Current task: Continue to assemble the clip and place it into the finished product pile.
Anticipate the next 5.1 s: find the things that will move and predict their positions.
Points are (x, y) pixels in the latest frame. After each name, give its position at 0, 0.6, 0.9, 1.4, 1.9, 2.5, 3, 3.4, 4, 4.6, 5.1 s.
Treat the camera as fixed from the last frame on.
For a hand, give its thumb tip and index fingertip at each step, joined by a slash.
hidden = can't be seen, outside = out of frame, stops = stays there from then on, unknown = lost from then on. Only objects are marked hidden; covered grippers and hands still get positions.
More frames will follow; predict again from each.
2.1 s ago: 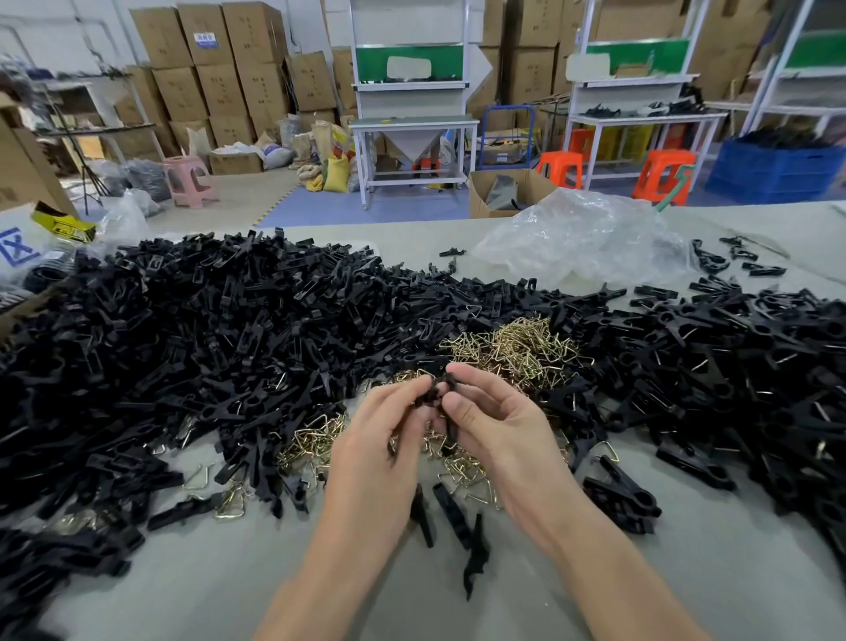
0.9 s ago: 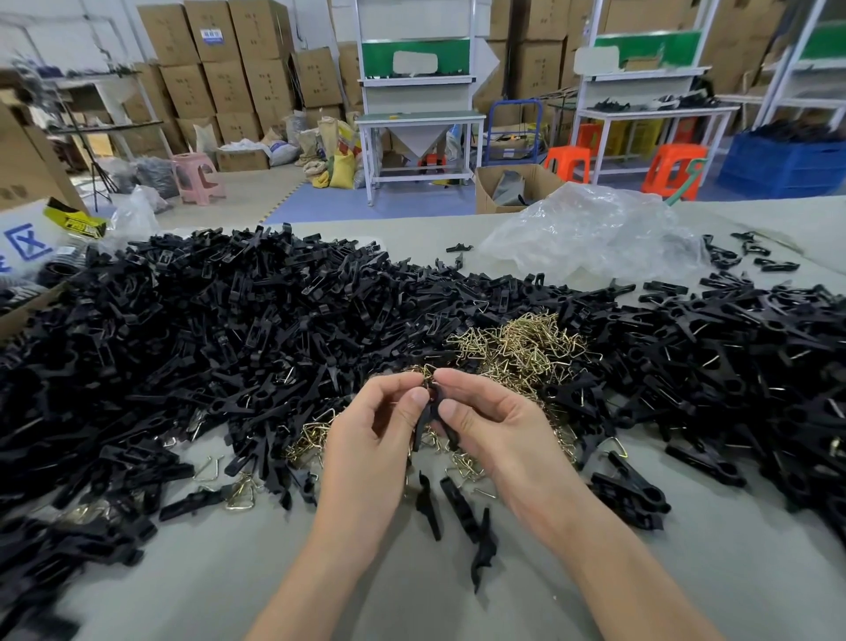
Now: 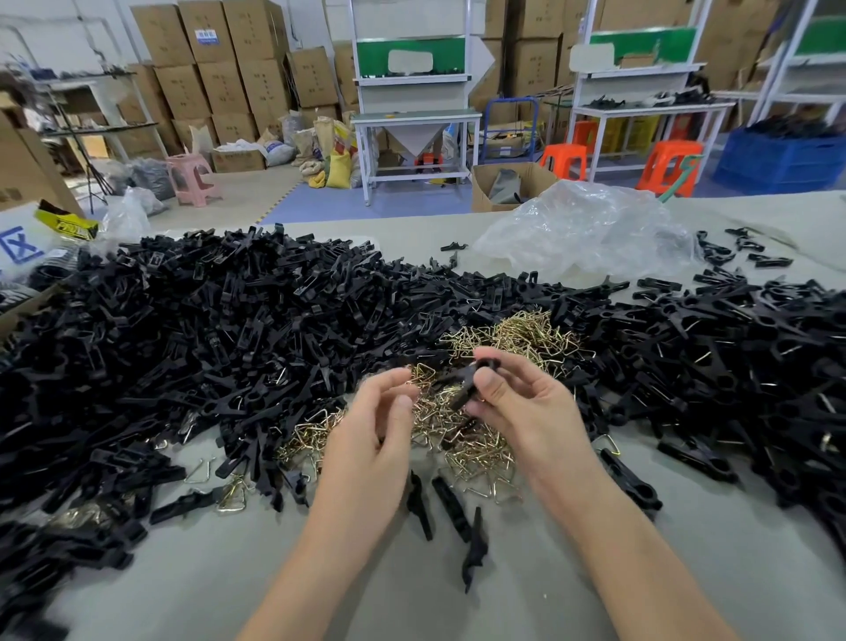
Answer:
black plastic clip: (473, 378) (500, 361) (466, 372) (442, 394) (440, 394) (446, 397) (440, 406) (438, 408) (537, 316) hidden hidden
left hand: (407, 397)/(420, 373) (410, 369)/(419, 361) (405, 372)/(408, 377) (416, 392)/(418, 406) (423, 394)/(425, 410) (438, 399)/(462, 380) (433, 402)/(449, 385) (433, 405)/(443, 392) (415, 387)/(444, 381) (384, 400)/(391, 382) (362, 358)/(344, 334)
right hand: (477, 382)/(472, 355) (514, 370)/(516, 347) (469, 386)/(475, 362) (448, 405)/(446, 373) (449, 405)/(447, 371) (470, 386)/(444, 366) (463, 391)/(442, 374) (458, 392)/(438, 376) (552, 327)/(528, 315) (456, 374)/(435, 352) (455, 398)/(428, 383)

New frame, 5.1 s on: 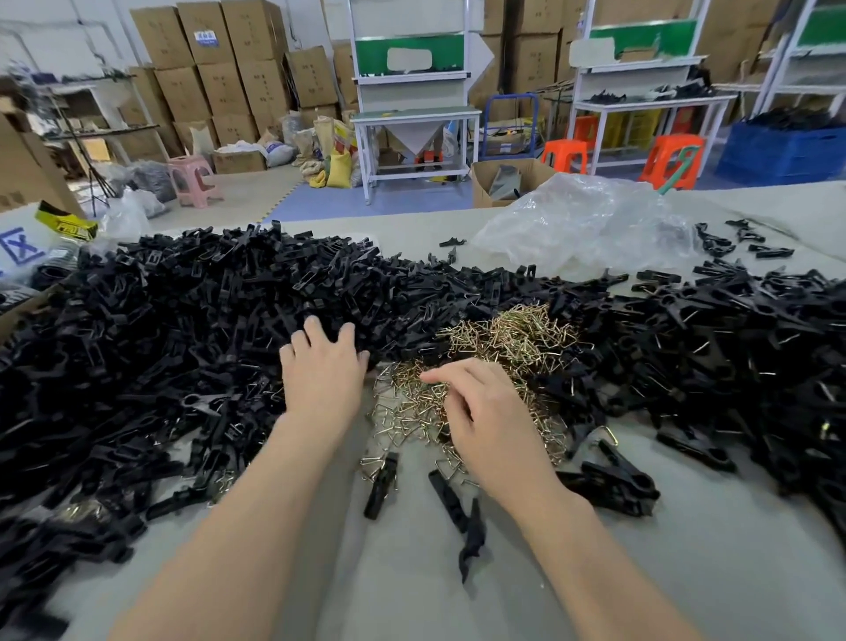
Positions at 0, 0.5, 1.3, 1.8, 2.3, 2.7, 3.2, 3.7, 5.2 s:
black plastic clip: hidden (344, 344) (404, 377) (413, 389) (412, 398) (421, 401) (487, 348) (484, 351) (432, 379)
left hand: (360, 352)/(342, 329) (353, 343)/(351, 321) (388, 378)/(424, 374) (391, 377)/(400, 351) (392, 382)/(403, 357) (405, 392)/(422, 374) (433, 417)/(423, 388) (429, 417)/(425, 420) (403, 394)/(419, 379)
right hand: (451, 390)/(424, 375) (456, 389)/(428, 375) (419, 379)/(407, 367) (437, 372)/(421, 354) (426, 377)/(405, 362) (428, 383)/(407, 363) (505, 339)/(493, 336) (500, 338)/(491, 334) (450, 362)/(436, 358)

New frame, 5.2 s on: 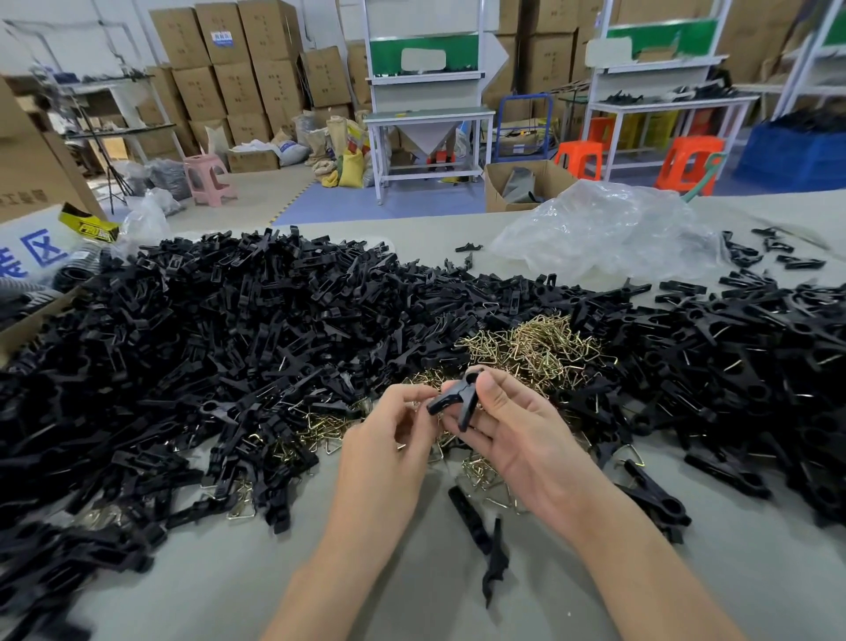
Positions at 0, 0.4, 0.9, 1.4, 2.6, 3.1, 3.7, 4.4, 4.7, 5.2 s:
black plastic clip: (457, 397) (477, 380) (481, 375) (460, 386) (450, 404) (452, 413) (550, 356) hidden hidden hidden
left hand: (426, 410)/(442, 395) (438, 403)/(453, 390) (417, 389)/(429, 394) (436, 392)/(451, 398) (447, 410)/(459, 381) (454, 414)/(453, 404) (442, 405)/(468, 397) (400, 397)/(401, 367) (415, 361)/(397, 320) (403, 362)/(395, 347)
right hand: (476, 379)/(461, 375) (495, 364)/(457, 366) (500, 366)/(481, 355) (482, 382)/(472, 368) (476, 402)/(456, 395) (473, 406)/(452, 401) (560, 356)/(525, 364) (529, 351)/(508, 341) (527, 358)/(507, 345) (522, 364)/(504, 348)

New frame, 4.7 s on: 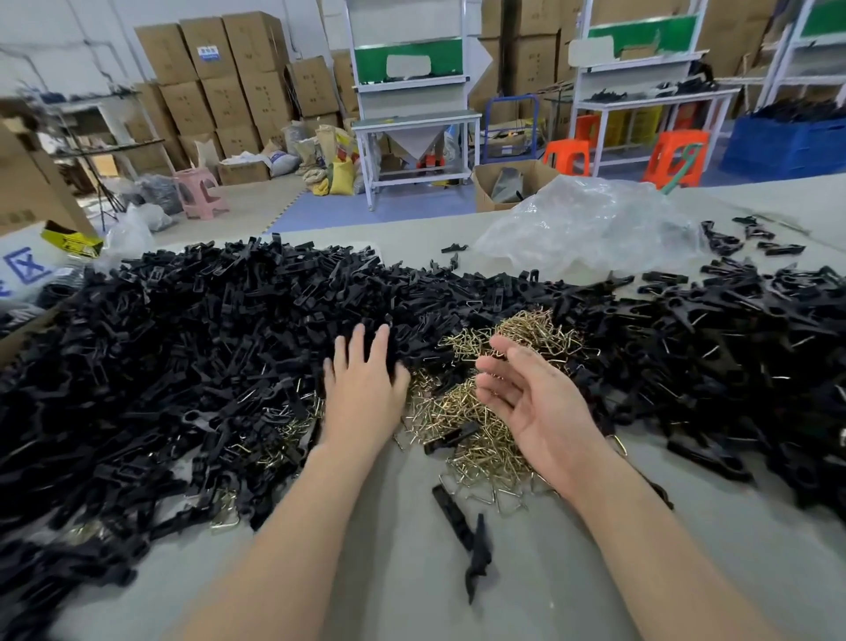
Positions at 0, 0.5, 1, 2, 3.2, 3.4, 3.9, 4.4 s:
black plastic clip: hidden (372, 359) (413, 396) (458, 389) (430, 388) (433, 389) (447, 377) (467, 347)
left hand: (399, 361)/(379, 321) (384, 362)/(376, 347) (406, 403)/(412, 384) (393, 380)/(412, 362) (424, 407)/(420, 373) (426, 406)/(427, 383) (408, 404)/(424, 373) (424, 412)/(422, 415)
right hand: (507, 352)/(486, 340) (501, 358)/(483, 343) (431, 395)/(424, 349) (450, 373)/(437, 379) (430, 408)/(422, 376) (428, 409)/(419, 379) (430, 398)/(424, 378) (474, 363)/(471, 346)

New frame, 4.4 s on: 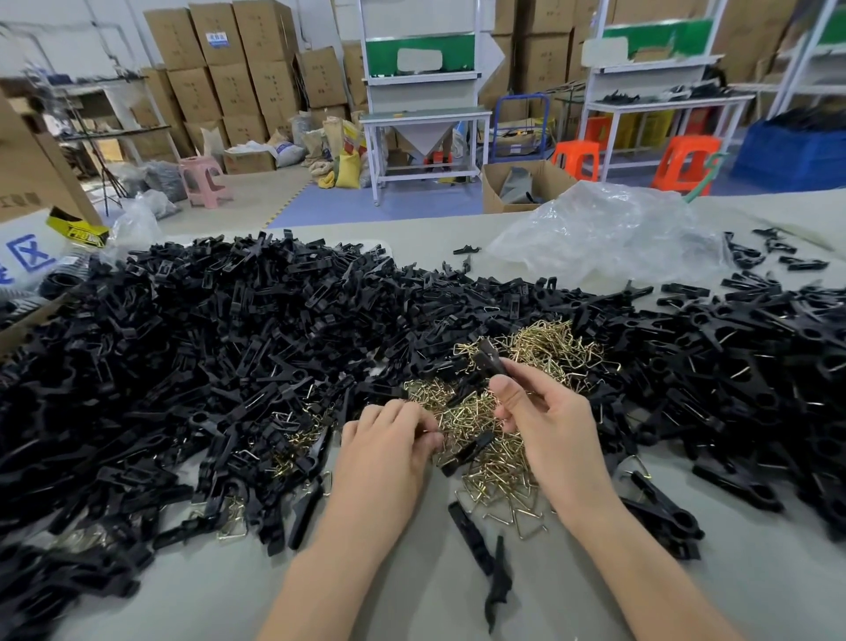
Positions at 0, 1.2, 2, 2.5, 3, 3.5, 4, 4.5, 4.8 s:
black plastic clip: (489, 361) (460, 397) (446, 411) (444, 425) (448, 418) (451, 425) (448, 431) (460, 408) (836, 197)
left hand: (440, 425)/(438, 428) (401, 407)/(419, 379) (422, 410)/(428, 416) (426, 418)/(458, 396) (434, 420)/(452, 394) (438, 424)/(454, 406) (443, 430)/(453, 414) (425, 402)/(453, 392) (426, 411)/(450, 402)
right hand: (497, 379)/(491, 359) (469, 412)/(461, 386) (456, 422)/(443, 389) (454, 435)/(454, 404) (468, 414)/(457, 386) (472, 420)/(474, 383) (466, 422)/(468, 387) (470, 411)/(468, 372) (838, 214)/(714, 226)

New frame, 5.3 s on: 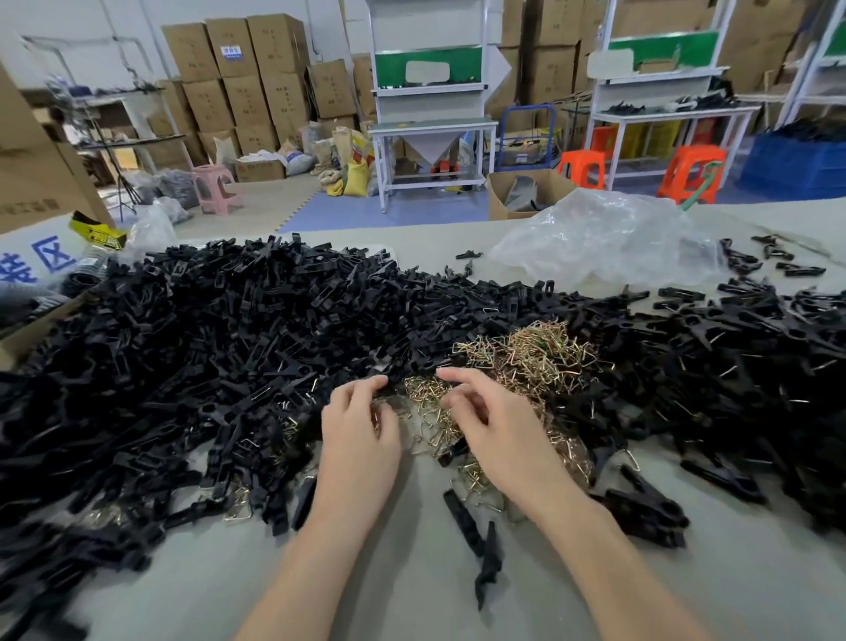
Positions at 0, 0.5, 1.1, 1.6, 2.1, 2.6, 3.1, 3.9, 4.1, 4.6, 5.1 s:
black plastic clip: hidden hidden (362, 354) (392, 387) (449, 385) (453, 384) (436, 391) (455, 377) (453, 379) (432, 391) (430, 393)
left hand: (384, 401)/(384, 372) (421, 368)/(408, 348) (362, 361)/(353, 333) (369, 368)/(388, 364) (381, 389)/(386, 363) (385, 388)/(400, 355) (423, 398)/(423, 381) (423, 393)/(434, 379) (416, 392)/(413, 364) (413, 389)/(412, 352) (415, 390)/(419, 363)
right hand: (449, 394)/(431, 368) (470, 391)/(446, 373) (467, 395)/(443, 377) (423, 402)/(414, 366) (443, 397)/(427, 386) (448, 395)/(431, 381) (437, 403)/(424, 383) (449, 391)/(435, 370) (448, 390)/(435, 370) (432, 407)/(423, 380) (430, 409)/(419, 385)

